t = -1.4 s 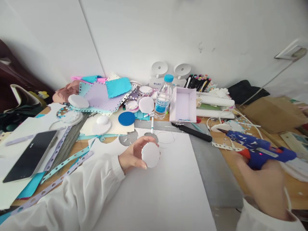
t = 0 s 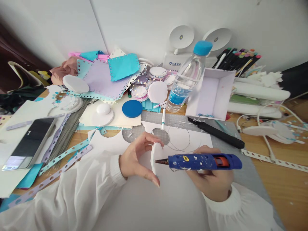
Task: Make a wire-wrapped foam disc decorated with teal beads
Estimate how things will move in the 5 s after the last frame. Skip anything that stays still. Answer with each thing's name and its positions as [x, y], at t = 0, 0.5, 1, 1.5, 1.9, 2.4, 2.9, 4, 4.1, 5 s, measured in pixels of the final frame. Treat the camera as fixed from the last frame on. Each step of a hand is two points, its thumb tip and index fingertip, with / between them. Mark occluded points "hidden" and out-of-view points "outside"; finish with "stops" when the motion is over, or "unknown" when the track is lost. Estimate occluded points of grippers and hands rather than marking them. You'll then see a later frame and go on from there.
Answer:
white foam disc: [156, 159] [156, 159] [156, 157] [156, 157] [156, 155] [155, 155] [154, 155] [153, 152] stops
blue hot glue gun: [202, 162] [202, 162] [201, 164] [201, 165] [204, 167] [202, 167] [202, 168] [205, 165] [205, 164] [206, 156]
left hand: [155, 196]/[159, 144] [155, 196]/[159, 144] [155, 193]/[158, 143] [155, 192]/[157, 142] [156, 191]/[158, 140] [152, 193]/[157, 141] [152, 192]/[156, 140] [150, 186]/[154, 136] [150, 186]/[154, 136] [145, 180]/[153, 136]
right hand: [185, 160]/[195, 159] [185, 160]/[195, 160] [187, 160]/[196, 161] [185, 161]/[196, 162] [186, 163]/[199, 162] [186, 162]/[197, 163] [188, 162]/[197, 163] [195, 159]/[201, 162] [195, 158]/[201, 161] [201, 151]/[203, 156]

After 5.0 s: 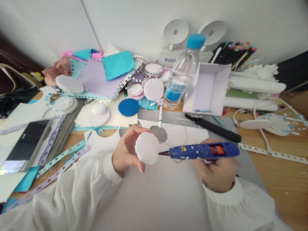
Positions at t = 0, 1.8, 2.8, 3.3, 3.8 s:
white foam disc: [147, 148] [156, 166] [155, 163] [150, 156] [139, 146]
blue hot glue gun: [202, 151] [208, 167] [215, 158] [228, 143] hidden
left hand: [140, 178]/[148, 134] [144, 200]/[164, 149] [144, 200]/[163, 145] [135, 177]/[156, 140] [120, 136]/[151, 139]
right hand: [197, 147]/[200, 152] [191, 159]/[199, 156] [194, 151]/[205, 157] [222, 153]/[224, 149] unknown

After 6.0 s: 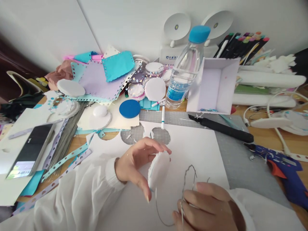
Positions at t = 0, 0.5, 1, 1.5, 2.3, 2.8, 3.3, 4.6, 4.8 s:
coiled silver wire: [181, 196] [176, 195] [175, 194] [175, 192] [173, 190] [174, 190] [177, 189] [175, 180] [175, 177]
left hand: [144, 218]/[162, 152] [146, 217]/[163, 152] [147, 216]/[162, 153] [149, 214]/[162, 152] [149, 213]/[164, 151] [147, 213]/[163, 151] [146, 210]/[166, 151] [154, 187]/[164, 152] [155, 179]/[166, 153]
right hand: [178, 204]/[175, 218] [178, 205]/[172, 219] [180, 208]/[171, 219] [183, 211]/[170, 216] [183, 221]/[163, 214] [174, 208]/[164, 214] [184, 215]/[166, 209] [178, 196]/[166, 198] [178, 192]/[167, 195]

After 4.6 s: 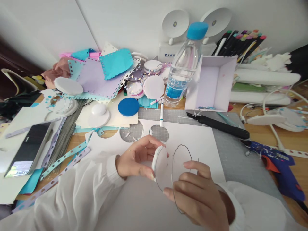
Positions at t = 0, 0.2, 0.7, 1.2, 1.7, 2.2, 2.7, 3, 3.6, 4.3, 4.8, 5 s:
white foam disc: [160, 164] [160, 164] [161, 162] [160, 158] [158, 157] [158, 156] [159, 158] [159, 158] [154, 172] [150, 180] [151, 179] [151, 178]
coiled silver wire: [173, 175] [173, 172] [173, 167] [172, 163] [168, 157] [167, 158] [169, 160] [169, 162] [163, 178] [153, 189] [155, 188] [155, 187]
left hand: [153, 182]/[162, 148] [153, 174]/[164, 149] [153, 165]/[166, 150] [150, 156]/[164, 148] [145, 150]/[165, 147] [147, 144]/[169, 150] [147, 146]/[168, 151] [146, 150]/[168, 152] [149, 152]/[176, 178] [146, 159]/[169, 186] [147, 159]/[171, 180] [146, 157]/[171, 175]
right hand: [176, 190]/[165, 192] [176, 187]/[165, 189] [175, 181]/[167, 185] [183, 176]/[168, 178] [180, 175]/[170, 175] [177, 174]/[167, 173] [184, 175]/[170, 174] [183, 175]/[170, 176] [230, 212]/[223, 200] [204, 183]/[190, 163] [204, 192]/[193, 170] [207, 199]/[197, 176]

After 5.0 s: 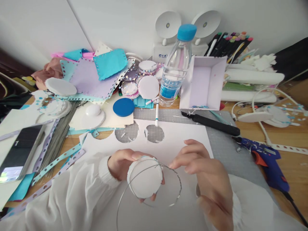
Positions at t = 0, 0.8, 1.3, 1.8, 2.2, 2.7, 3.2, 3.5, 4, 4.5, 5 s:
white foam disc: [145, 177] [150, 169] [152, 169] [146, 182] [149, 185] [150, 188] [150, 183] [150, 175] [153, 170] [156, 170] [150, 167]
coiled silver wire: [149, 186] [159, 175] [160, 175] [155, 190] [159, 195] [161, 199] [160, 192] [163, 186] [170, 183] [176, 194] [159, 175]
left hand: [140, 158]/[165, 173] [141, 157]/[166, 164] [142, 164]/[166, 156] [137, 168]/[164, 175] [148, 162]/[168, 185] [136, 184]/[168, 176] [137, 176]/[168, 174] [138, 168]/[166, 164] [142, 173]/[165, 156] [147, 178]/[165, 155] [138, 164]/[163, 156]
right hand: [197, 195]/[188, 174] [187, 195]/[186, 172] [185, 185]/[187, 169] [184, 155]/[193, 152] [168, 165]/[172, 172] [179, 172]/[174, 169] [180, 171]/[171, 169] [186, 166]/[169, 164] [188, 164]/[165, 159] [188, 177]/[165, 159] [199, 144]/[204, 146]

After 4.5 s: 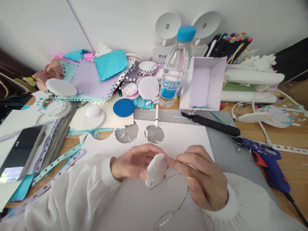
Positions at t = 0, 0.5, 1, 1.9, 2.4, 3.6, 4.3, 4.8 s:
white foam disc: [156, 171] [150, 168] [146, 164] [157, 175] [156, 177] [161, 161] [161, 157] [162, 157]
coiled silver wire: [176, 194] [159, 176] [164, 175] [163, 198] [162, 203] [154, 184] [161, 170] [164, 171]
left hand: [147, 179]/[165, 156] [138, 164]/[163, 157] [126, 163]/[157, 148] [159, 162]/[166, 181] [161, 164]/[166, 182] [148, 154]/[152, 154] [150, 159]/[154, 161] [142, 151]/[155, 152]
right hand: [188, 178]/[165, 159] [199, 145]/[204, 146] [214, 128]/[216, 151] [165, 172]/[159, 167] [166, 174]/[160, 172] [176, 162]/[168, 164] [168, 159]/[166, 168] [168, 159]/[174, 170]

